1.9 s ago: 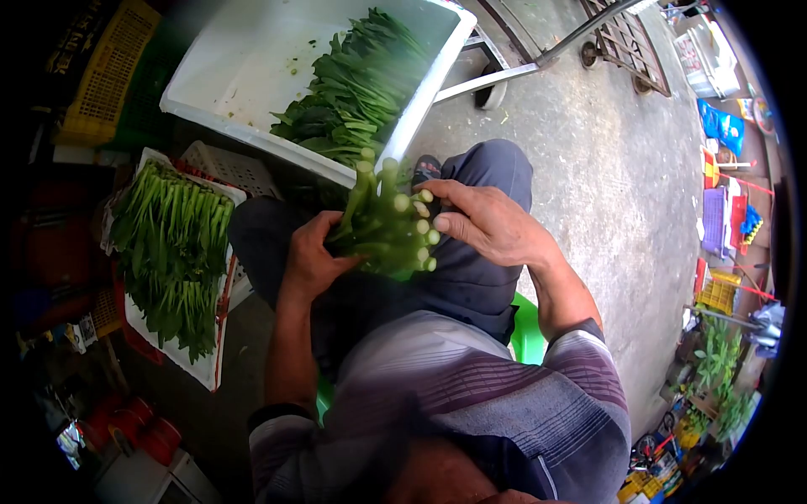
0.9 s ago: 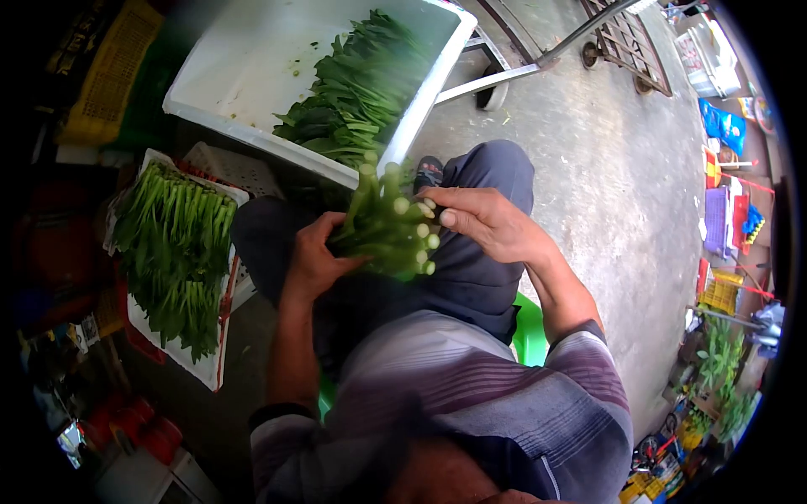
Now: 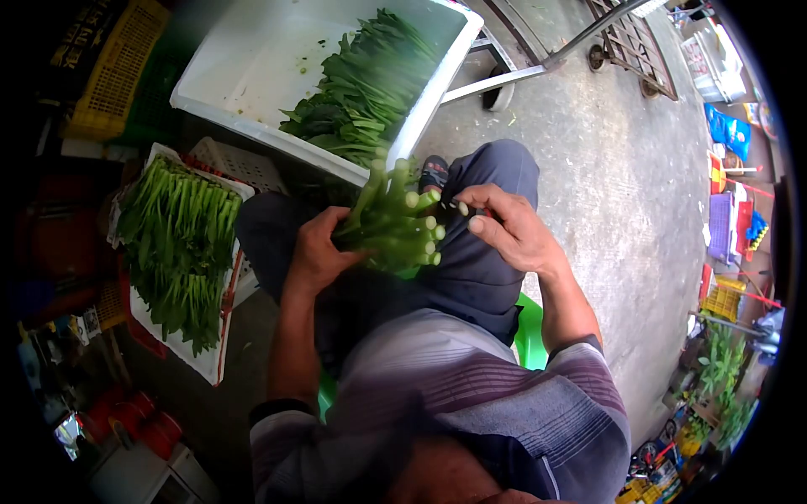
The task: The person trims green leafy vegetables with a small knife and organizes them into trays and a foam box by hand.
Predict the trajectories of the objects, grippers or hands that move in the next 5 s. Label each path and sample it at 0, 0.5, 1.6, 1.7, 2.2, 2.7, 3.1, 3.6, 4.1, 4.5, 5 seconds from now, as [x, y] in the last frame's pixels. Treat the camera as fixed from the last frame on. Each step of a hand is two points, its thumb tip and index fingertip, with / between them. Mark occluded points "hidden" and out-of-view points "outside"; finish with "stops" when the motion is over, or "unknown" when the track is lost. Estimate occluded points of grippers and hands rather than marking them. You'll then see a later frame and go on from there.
small dark-bladed knife: [465, 210] [444, 217] [432, 212] [434, 217] [430, 217] [429, 215] [435, 215] [455, 199] [446, 206] stops
right hand: [469, 223]/[459, 196] [443, 233]/[433, 190] [437, 229]/[431, 193] [437, 231]/[430, 193] [433, 233]/[431, 194] [436, 228]/[429, 194] [442, 226]/[429, 200] [453, 213]/[446, 182] [443, 219]/[447, 187] stops

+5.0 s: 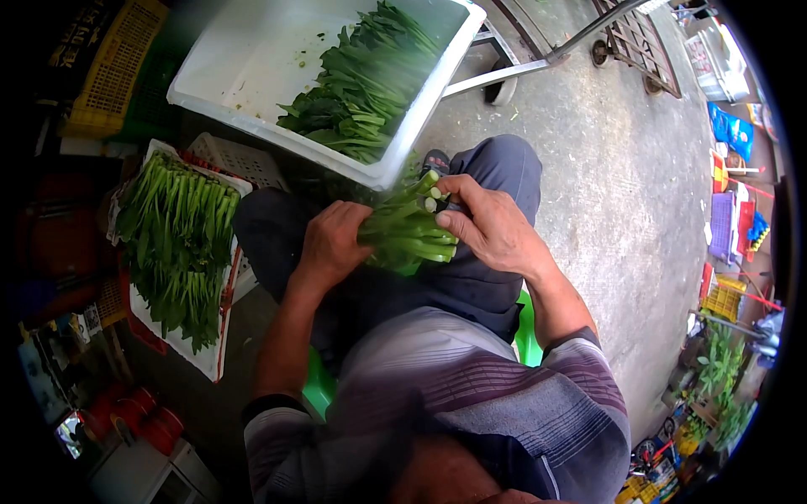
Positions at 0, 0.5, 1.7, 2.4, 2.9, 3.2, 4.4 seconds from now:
bunch of leafy greens with trimmed stems: [402, 227] [401, 226] [396, 201] [395, 198] [387, 201] [388, 204] [400, 215]
small dark-bladed knife: [448, 204] [445, 207] [451, 224] [425, 236] [443, 271] [481, 208] [453, 225]
left hand: [371, 238]/[368, 215] [367, 241]/[364, 215] [372, 217]/[362, 191] [378, 213]/[361, 191] [374, 215]/[348, 192] [369, 221]/[346, 197] [386, 244]/[366, 214]
right hand: [441, 217]/[445, 188] [443, 218]/[440, 193] [433, 224]/[432, 200] [409, 239]/[399, 215] [422, 284]/[416, 261] [473, 226]/[464, 185] [459, 241]/[452, 204]

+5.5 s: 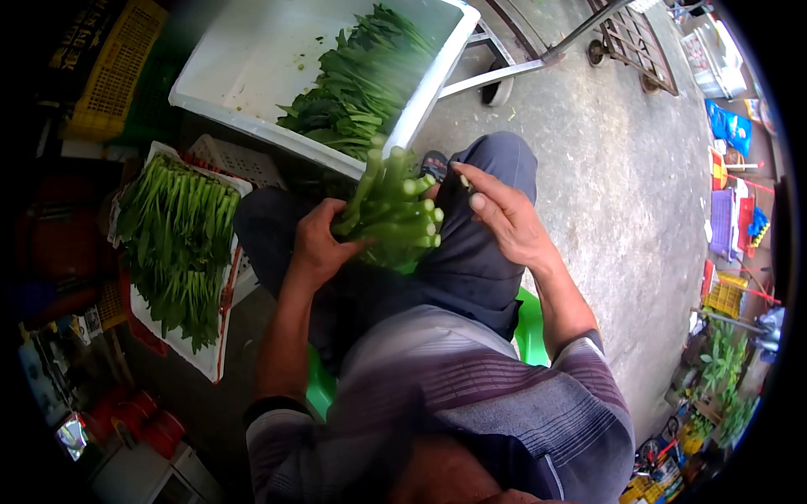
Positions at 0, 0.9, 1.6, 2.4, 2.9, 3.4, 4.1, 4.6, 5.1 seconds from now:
bunch of leafy greens with trimmed stems: [390, 215] [161, 252] [106, 249] [144, 197] [141, 193] [151, 193] [140, 195] stops
small dark-bladed knife: [468, 189] [481, 222] [465, 210] [408, 201] [404, 199] [401, 196] [411, 200] [466, 152] [498, 148]
left hand: [366, 236]/[349, 210] [185, 286]/[158, 278] [108, 269]/[92, 265] [141, 209]/[136, 187] [137, 181]/[133, 185] [145, 166]/[144, 172] [129, 170]/[128, 178] [171, 98]/[165, 81] [403, 54]/[406, 41]
right hand: [470, 198]/[457, 172] [453, 177]/[447, 170] [434, 175]/[433, 175] [417, 182]/[422, 183] [420, 184]/[423, 183] [416, 184]/[422, 186] [421, 185]/[424, 184] [450, 152]/[456, 143] [484, 149]/[491, 137]

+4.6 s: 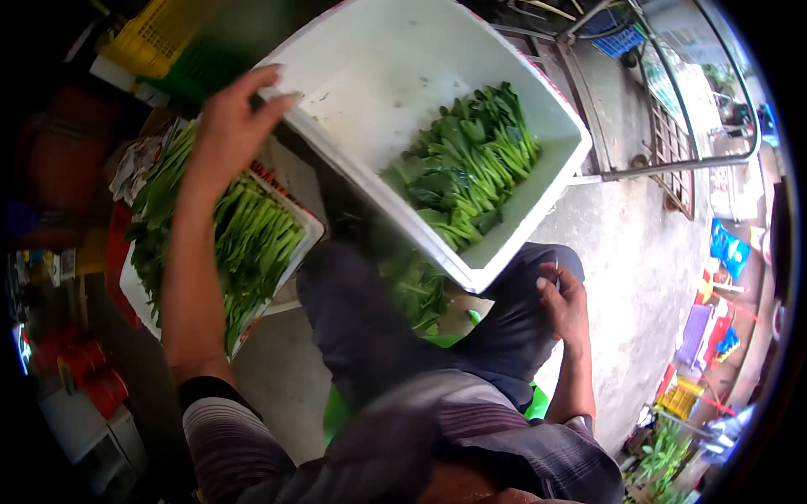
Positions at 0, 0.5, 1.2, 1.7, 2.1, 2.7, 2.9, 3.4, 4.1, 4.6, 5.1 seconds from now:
bunch of long-stemmed leafy greens: [492, 118] [492, 118] [490, 127] [483, 127] [468, 121] [428, 128] [425, 191] [418, 272] [445, 305] [446, 311] [451, 308]
small dark-bladed knife: [551, 283] [570, 282] [573, 280] [573, 279] [572, 279] [573, 277] [568, 282] [509, 319] [534, 308] [517, 306] [510, 302]
left hand: [286, 101]/[279, 69] [523, 158]/[527, 144] [502, 163]/[512, 134] [488, 159]/[492, 138] [500, 114]/[487, 95] [444, 126]/[465, 119] [426, 196]/[454, 177] [420, 262]/[442, 252] [475, 299]/[488, 274] [471, 308]/[489, 285] [464, 312]/[478, 288]
right hand: [540, 281]/[543, 270] [560, 281]/[566, 269] [563, 280]/[569, 267] [563, 280]/[570, 266] [561, 279]/[568, 267] [563, 279]/[569, 268] [555, 288]/[561, 272] [494, 326]/[497, 310] [515, 313]/[513, 299] [498, 315]/[499, 309] [493, 307]/[497, 307]

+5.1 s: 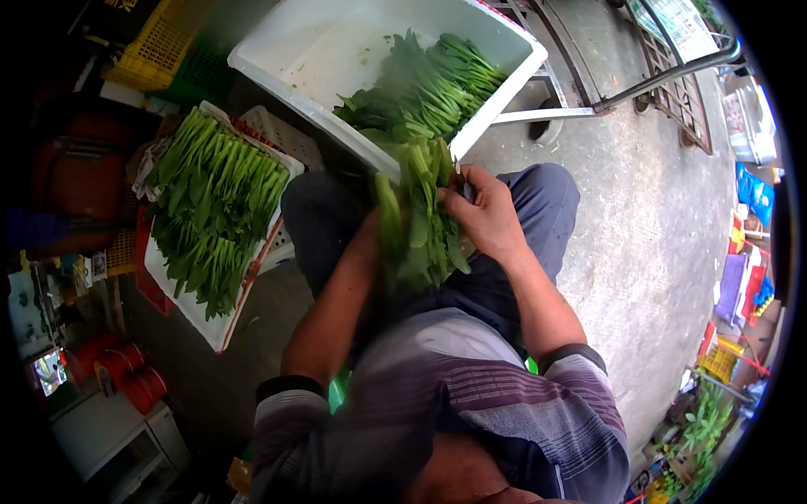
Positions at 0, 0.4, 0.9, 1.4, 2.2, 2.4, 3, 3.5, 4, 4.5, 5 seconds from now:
bunch of long-stemmed leafy greens: [421, 219] [417, 218] [403, 211] [384, 210] [412, 210] [414, 210] [411, 219] [406, 226] [406, 224] [402, 227] [397, 227]
small dark-bladed knife: [463, 188] [470, 198] [505, 231] [556, 250] [457, 217] [459, 217] [456, 216] [446, 225] [436, 223] [448, 195] [448, 204]
left hand: [412, 201]/[434, 185] [409, 200]/[429, 184] [404, 203]/[413, 183] [365, 188]/[387, 167] [407, 196]/[425, 172] [410, 197]/[425, 169] [401, 207]/[408, 175] [377, 203]/[395, 187] [389, 203]/[398, 193] [388, 203]/[410, 200] [384, 207]/[408, 203]
right hand: [443, 194]/[450, 195] [446, 205]/[450, 200] [467, 238]/[470, 218] [521, 246]/[517, 227] [434, 218]/[440, 192] [437, 218]/[442, 191] [435, 222]/[438, 198] [427, 229]/[430, 209] [415, 227]/[418, 202] [428, 196]/[429, 192] [424, 203]/[425, 199]

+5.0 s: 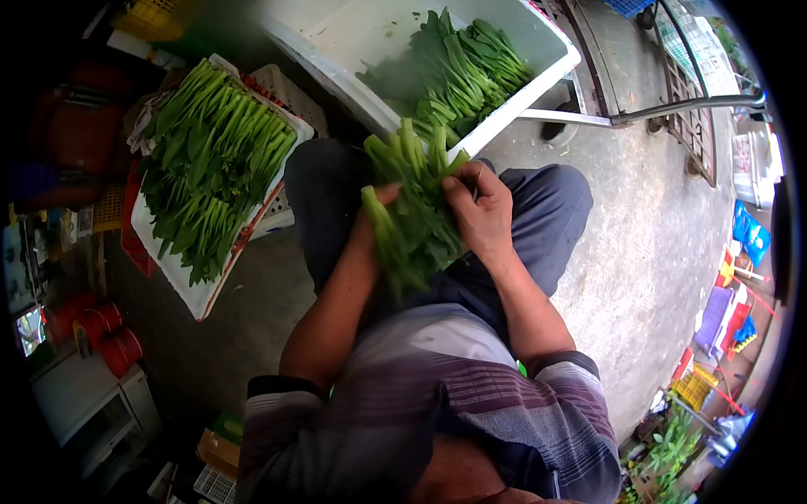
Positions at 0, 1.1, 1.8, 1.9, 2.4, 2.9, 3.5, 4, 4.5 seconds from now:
bunch of long-stemmed leafy greens: [414, 207] [428, 215] [414, 215] [415, 215] [417, 218] [419, 219] [411, 218] [420, 219] [427, 221]
small dark-bladed knife: [472, 189] hidden [511, 197] [506, 212] [461, 232] [466, 214] [461, 225] [495, 217] [496, 173]
left hand: [402, 183]/[427, 183] [412, 199]/[436, 197] [397, 199]/[439, 176] [402, 203]/[439, 174] [413, 203]/[430, 180] [405, 206]/[435, 183] [383, 203]/[434, 182] [394, 206]/[440, 181] [430, 217]/[448, 180]
right hand: [446, 185]/[448, 181] [464, 202]/[466, 192] [500, 193]/[500, 186] [485, 203]/[486, 194] [445, 232]/[437, 209] [446, 215]/[449, 196] [444, 228]/[444, 211] [474, 221]/[468, 206] [469, 174]/[469, 167]

